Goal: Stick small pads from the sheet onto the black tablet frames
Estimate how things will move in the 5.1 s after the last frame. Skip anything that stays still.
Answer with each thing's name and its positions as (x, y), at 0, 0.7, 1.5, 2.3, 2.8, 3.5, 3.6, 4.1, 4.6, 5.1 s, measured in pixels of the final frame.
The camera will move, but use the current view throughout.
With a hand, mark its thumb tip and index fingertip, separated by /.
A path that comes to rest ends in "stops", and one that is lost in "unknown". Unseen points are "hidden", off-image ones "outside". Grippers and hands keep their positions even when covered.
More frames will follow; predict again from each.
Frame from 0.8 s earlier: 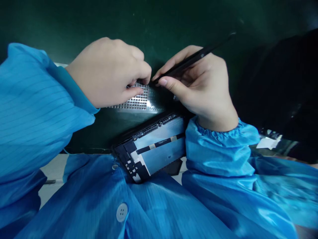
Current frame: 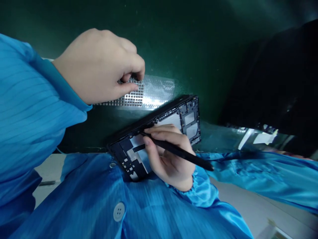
black tweezers: (178, 151) (184, 55) (221, 124) (191, 60) (224, 120) (182, 67) (184, 66) (237, 69) (232, 156) (230, 169)
black tablet frame: (155, 137) (155, 137) (155, 137) (155, 137) (155, 137) (155, 137) (155, 137) (155, 137) (178, 143) (179, 141)
left hand: (137, 82)/(135, 80) (138, 80)/(134, 79) (149, 77)/(133, 77) (139, 77)/(134, 78) (145, 75)/(134, 76) (154, 82)/(133, 76) (152, 81)/(132, 75) (151, 81)/(134, 73) (145, 154)/(131, 122) (149, 155)/(134, 120)
right hand: (148, 136)/(154, 134) (150, 85)/(158, 71) (180, 117)/(190, 112) (159, 86)/(166, 74) (191, 112)/(199, 111) (153, 86)/(154, 81) (151, 83)/(151, 79) (195, 86)/(195, 83) (209, 150)/(213, 150) (208, 157)/(208, 156)

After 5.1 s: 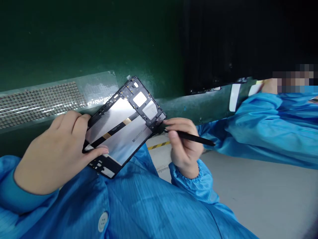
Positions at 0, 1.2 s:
left hand: (107, 148)/(94, 122) (103, 137)/(103, 115)

